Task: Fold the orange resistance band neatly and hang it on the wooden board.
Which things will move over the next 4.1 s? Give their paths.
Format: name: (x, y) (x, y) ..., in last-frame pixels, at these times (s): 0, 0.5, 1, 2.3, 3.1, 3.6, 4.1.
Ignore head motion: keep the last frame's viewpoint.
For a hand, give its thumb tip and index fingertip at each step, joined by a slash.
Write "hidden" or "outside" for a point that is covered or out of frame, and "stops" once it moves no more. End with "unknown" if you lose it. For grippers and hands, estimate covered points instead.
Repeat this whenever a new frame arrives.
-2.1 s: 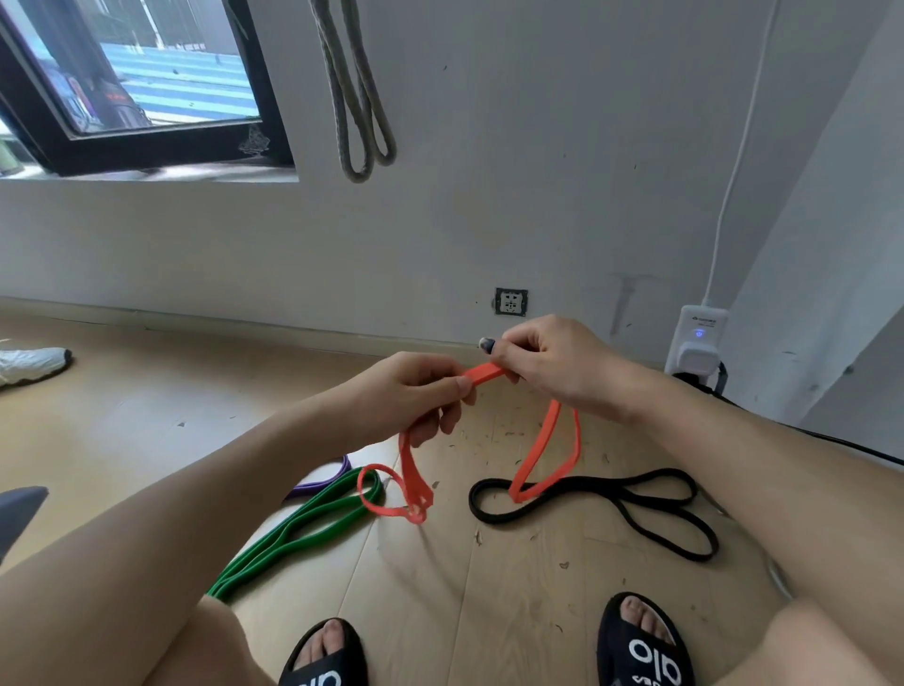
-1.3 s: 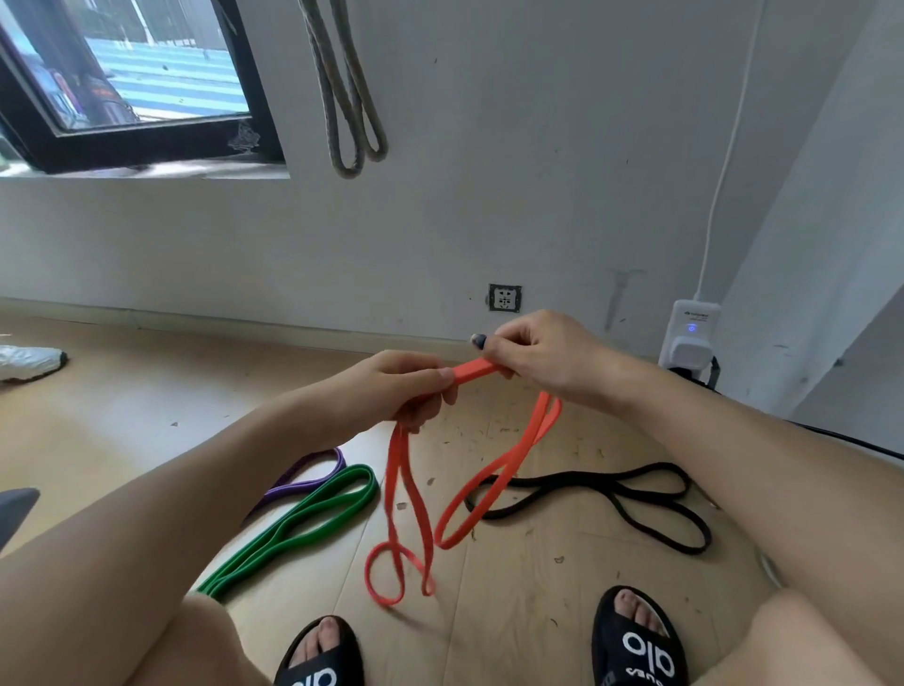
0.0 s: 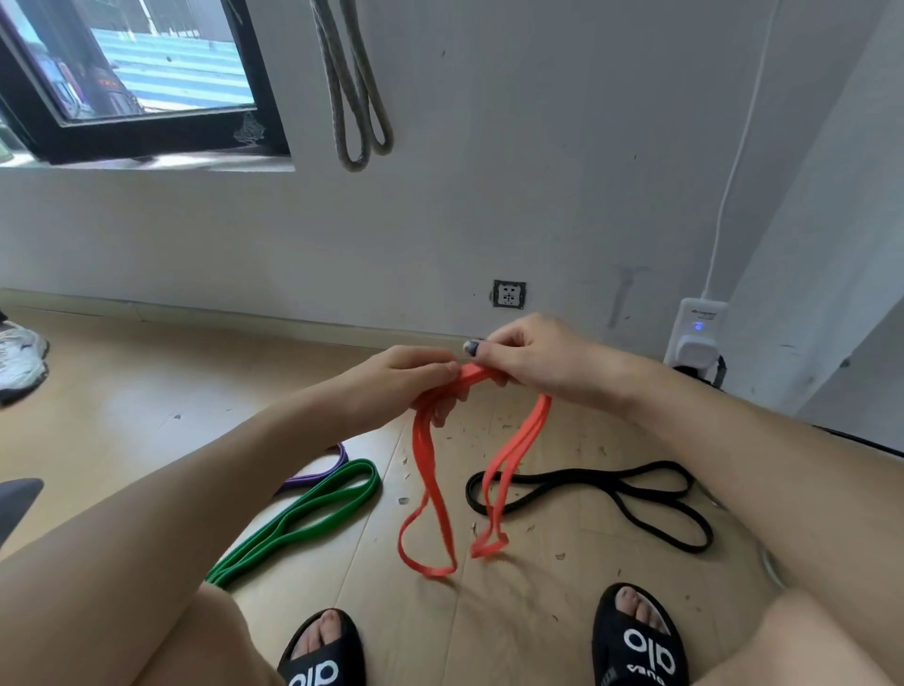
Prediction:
orange resistance band: (472, 373) (471, 365) (481, 358) (511, 366) (559, 407) (567, 400) (574, 418)
left hand: (455, 362)/(469, 395) (450, 356)/(459, 391) (451, 348)/(448, 393) (464, 356)/(450, 396) (443, 377)/(437, 408) (423, 379)/(430, 407) (424, 388)/(429, 414)
right hand: (460, 340)/(497, 383) (467, 335)/(509, 376) (483, 320)/(518, 367) (475, 326)/(493, 381) (475, 340)/(512, 380) (478, 339)/(506, 375) (485, 355)/(504, 380)

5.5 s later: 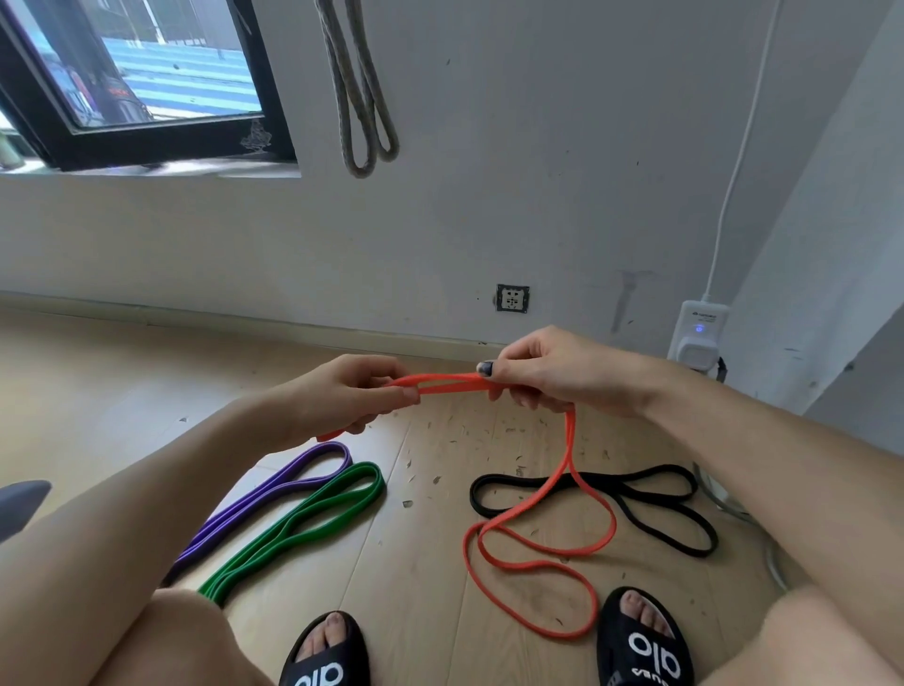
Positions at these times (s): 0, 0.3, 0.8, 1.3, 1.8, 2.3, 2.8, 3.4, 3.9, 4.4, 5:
orange resistance band: (569, 438) (575, 447) (559, 447) (566, 443) (593, 442) (607, 443) (607, 442) (542, 441) (520, 390) (511, 422) (478, 395)
left hand: (414, 394)/(418, 406) (382, 364)/(388, 384) (366, 360)/(370, 382) (383, 389)/(391, 413) (378, 421)/(378, 433) (380, 429)/(383, 419) (375, 417)/(368, 404) (464, 406)/(453, 415) (404, 364)/(403, 377) (469, 412)/(472, 416) (417, 443)/(418, 434)
right hand: (477, 366)/(492, 402) (509, 396)/(504, 401) (494, 383)/(499, 386) (473, 357)/(494, 376) (515, 346)/(541, 360) (536, 338)/(553, 353) (531, 346)/(550, 363) (475, 405)/(475, 401) (521, 414)/(514, 400) (470, 401)/(459, 399) (504, 405)/(497, 402)

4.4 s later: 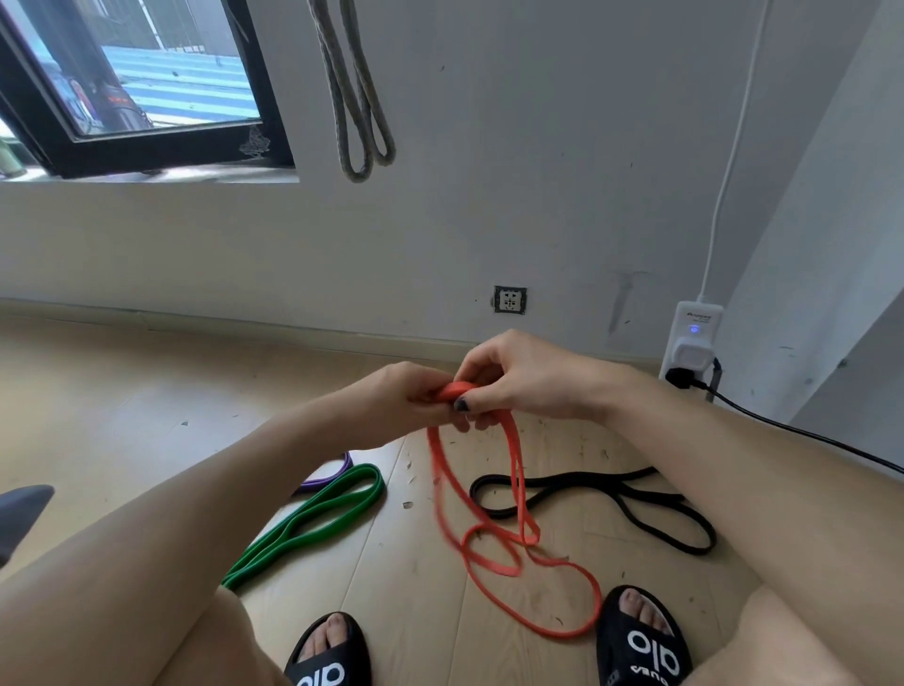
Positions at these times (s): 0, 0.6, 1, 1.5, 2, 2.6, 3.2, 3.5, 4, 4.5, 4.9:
orange resistance band: (506, 421) (474, 395) (471, 380) (473, 376) (473, 356) (467, 336) (464, 339) (463, 325) (456, 295) stops
left hand: (465, 412)/(467, 416) (414, 443)/(416, 434) (434, 387)/(431, 399) (460, 407)/(467, 391) (439, 357)/(440, 362) (452, 351)/(451, 357) (455, 355)/(459, 344) (451, 340)/(459, 322) (456, 311)/(451, 285) (450, 308)/(434, 321) (448, 306)/(453, 299)
right hand: (465, 401)/(455, 399) (499, 404)/(492, 402) (499, 413)/(488, 397) (476, 385)/(472, 385) (502, 386)/(497, 378) (471, 347)/(467, 348) (468, 383)/(457, 381) (445, 403)/(433, 371) (426, 397)/(430, 392) (434, 389)/(435, 367) (432, 407)/(440, 377)

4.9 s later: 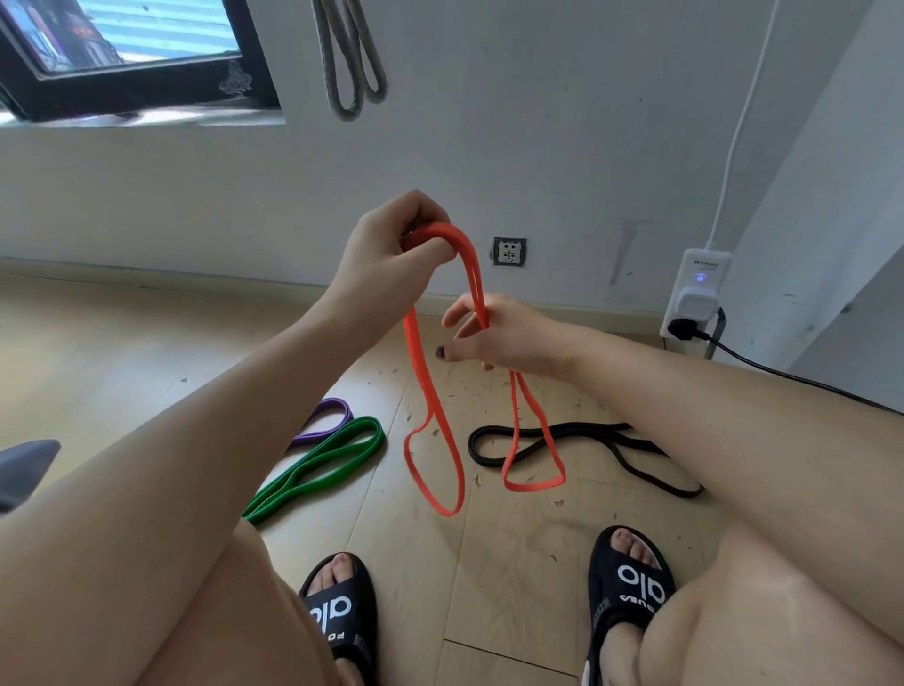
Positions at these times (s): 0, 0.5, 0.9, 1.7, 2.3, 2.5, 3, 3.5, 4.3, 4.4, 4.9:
orange resistance band: (449, 233) (467, 236) (461, 310) (477, 321) (450, 355) (446, 358) (441, 362) (469, 350) (450, 355) (449, 350) (435, 339)
left hand: (446, 244)/(451, 237) (459, 243)/(464, 232) (451, 240)/(455, 230) (319, 288)/(323, 282) (322, 237)/(332, 235) (319, 226)/(330, 222) (315, 220)/(326, 216) (378, 382)/(402, 296) (449, 368)/(442, 366) (445, 362)/(441, 358) (437, 351)/(432, 345)
right hand: (431, 352)/(438, 324) (400, 354)/(411, 329) (414, 344)/(423, 366) (457, 340)/(477, 343) (437, 371)/(437, 385) (439, 370)/(434, 388) (443, 380)/(428, 392) (451, 369)/(457, 386) (463, 383)/(457, 361) (461, 375)/(456, 361) (457, 375)/(441, 366)

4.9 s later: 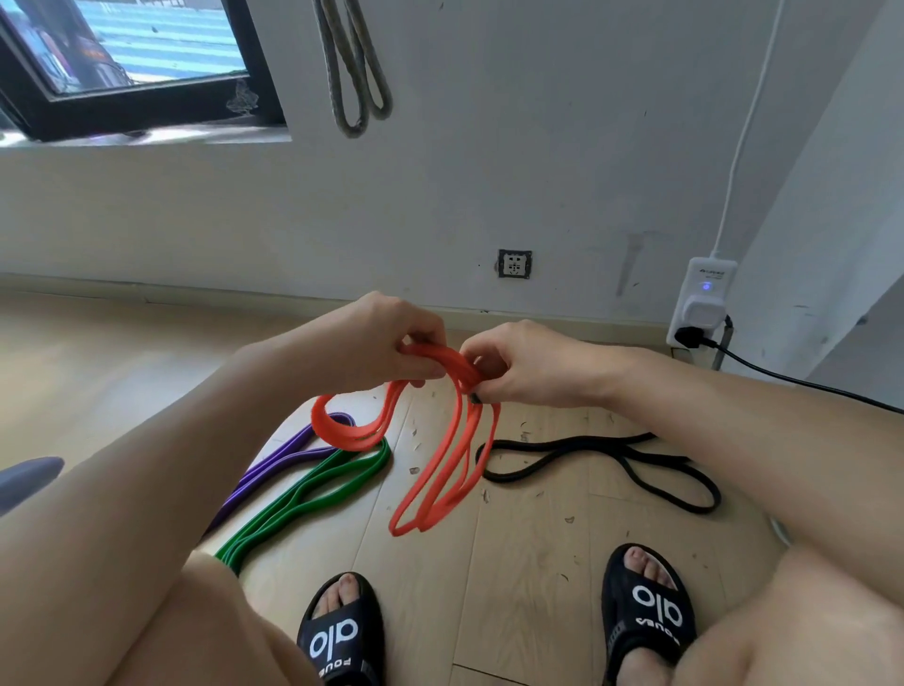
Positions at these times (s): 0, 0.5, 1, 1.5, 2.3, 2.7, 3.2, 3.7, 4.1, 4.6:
orange resistance band: (444, 356) (448, 351) (448, 343) (444, 351) (431, 339) (430, 351) (429, 347) (432, 323) (430, 316) (427, 356)
left hand: (446, 369)/(441, 363) (438, 355)/(430, 351) (439, 351)/(431, 346) (442, 361)/(437, 353) (406, 348)/(408, 344) (392, 352)/(394, 354) (405, 348)/(404, 349) (416, 321)/(415, 326) (416, 315)/(415, 315) (413, 388)/(425, 368)
right hand: (466, 393)/(451, 384) (477, 381)/(456, 359) (485, 369)/(480, 373) (451, 445)/(459, 396) (442, 367)/(477, 386) (450, 385)/(456, 366) (468, 382)/(459, 377) (442, 373)/(437, 367) (427, 373)/(432, 359) (441, 382)/(446, 372)

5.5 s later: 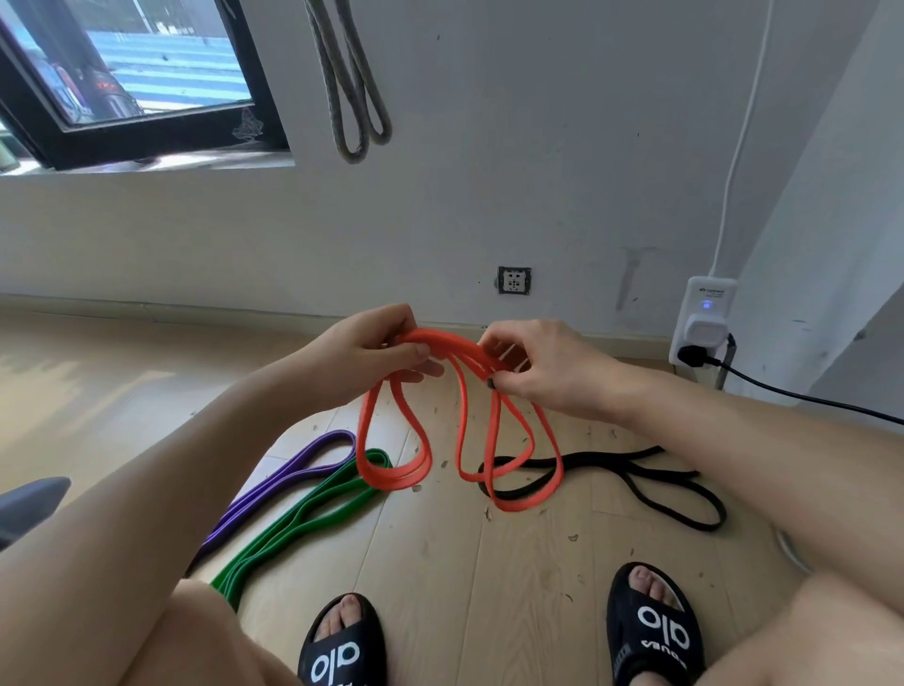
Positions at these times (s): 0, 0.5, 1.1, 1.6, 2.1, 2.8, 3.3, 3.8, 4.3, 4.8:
orange resistance band: (449, 345) (450, 338) (446, 326) (436, 324) (423, 328) (428, 334) (425, 328) (433, 286) (432, 147) outside
left hand: (422, 346)/(411, 356) (420, 346)/(409, 354) (428, 330)/(424, 341) (412, 326)/(406, 333) (384, 320)/(391, 328) (387, 331)/(411, 336) (412, 323)/(408, 336) (428, 268)/(427, 287) (423, 126)/(426, 149) outside
right hand: (483, 377)/(471, 365) (499, 368)/(491, 362) (472, 386)/(457, 378) (441, 396)/(450, 397) (454, 384)/(448, 386) (473, 395)/(467, 389) (485, 389)/(478, 385) (482, 367)/(455, 365) (406, 236)/(419, 236) (446, 56)/(456, 71)

